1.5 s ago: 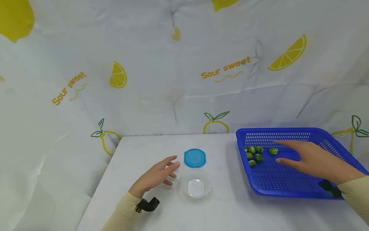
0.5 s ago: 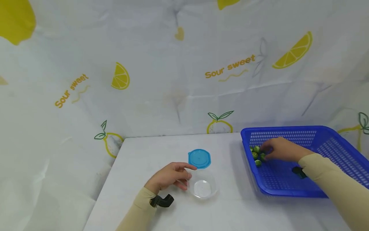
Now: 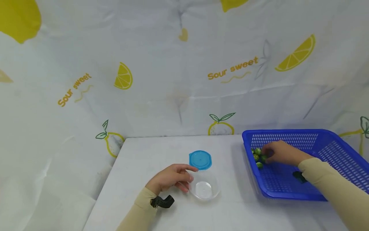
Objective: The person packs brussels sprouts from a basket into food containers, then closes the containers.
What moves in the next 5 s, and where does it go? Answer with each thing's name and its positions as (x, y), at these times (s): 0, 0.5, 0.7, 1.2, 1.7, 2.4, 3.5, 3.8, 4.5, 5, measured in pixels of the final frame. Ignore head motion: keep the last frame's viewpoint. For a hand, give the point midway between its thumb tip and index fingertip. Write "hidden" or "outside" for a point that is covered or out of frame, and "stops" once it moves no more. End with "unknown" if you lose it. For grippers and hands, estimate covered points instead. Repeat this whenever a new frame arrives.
dark green brussels sprout: (264, 158) (263, 159) (265, 156) (265, 151) (225, 153) (200, 177) (198, 184) stops
right hand: (269, 161) (269, 159) (270, 158) (270, 152) (229, 154) (203, 179) (203, 185) (207, 180) (266, 150) (269, 151)

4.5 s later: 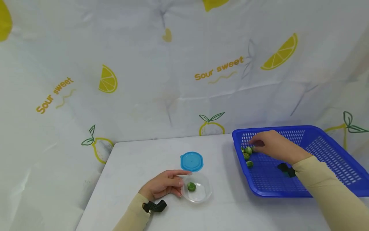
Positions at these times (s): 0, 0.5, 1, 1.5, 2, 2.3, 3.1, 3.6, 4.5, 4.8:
green brussels sprout: (254, 149) (254, 149) (254, 148) (254, 148) (254, 147) (260, 148) (229, 157) (199, 168) (192, 185) (191, 187)
right hand: (256, 148) (259, 150) (260, 152) (260, 152) (260, 152) (264, 151) (233, 161) (203, 171) (195, 188) (195, 190)

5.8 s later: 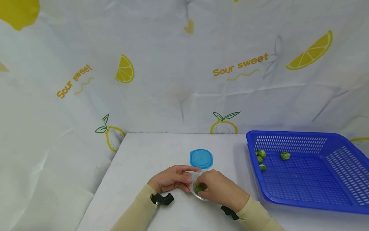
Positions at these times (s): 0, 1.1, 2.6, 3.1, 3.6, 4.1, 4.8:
light green brussels sprout: (262, 153) hidden (262, 153) (265, 153) (272, 154) (247, 157) (209, 176)
right hand: (202, 194) (252, 162) (266, 156) (269, 156) (278, 158) (253, 161) (214, 178)

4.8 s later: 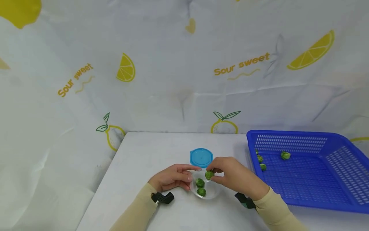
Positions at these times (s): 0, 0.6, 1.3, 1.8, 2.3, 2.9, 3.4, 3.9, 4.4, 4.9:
light green brussels sprout: (209, 175) (209, 184) (208, 189) (209, 190) stops
right hand: (214, 177) (213, 188) (212, 192) (211, 191) (239, 176) (269, 161) (265, 159) (264, 160) (263, 161) (270, 157)

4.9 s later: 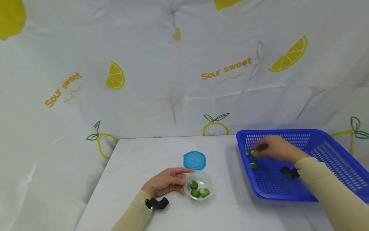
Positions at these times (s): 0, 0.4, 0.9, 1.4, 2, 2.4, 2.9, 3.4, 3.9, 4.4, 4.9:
yellowish brussels sprout: (254, 153) (253, 151) (222, 155) (203, 168) (201, 175) (201, 177) (201, 178) (203, 183) stops
right hand: (259, 155) (256, 153) (226, 157) (207, 169) (205, 177) (205, 179) (204, 181) (204, 180) (220, 173) (267, 153) (279, 153)

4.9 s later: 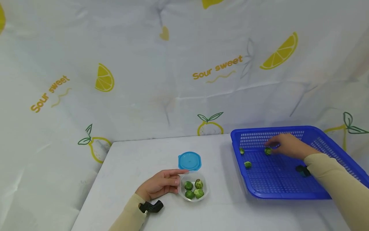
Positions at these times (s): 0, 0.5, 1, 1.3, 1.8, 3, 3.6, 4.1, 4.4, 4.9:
leafy green brussels sprout: (268, 151) (268, 151) (268, 152) (269, 153) (269, 153) (199, 169) (191, 187) (192, 190) stops
right hand: (273, 151) (274, 152) (274, 154) (274, 155) (273, 154) (206, 170) (196, 189) (198, 193) stops

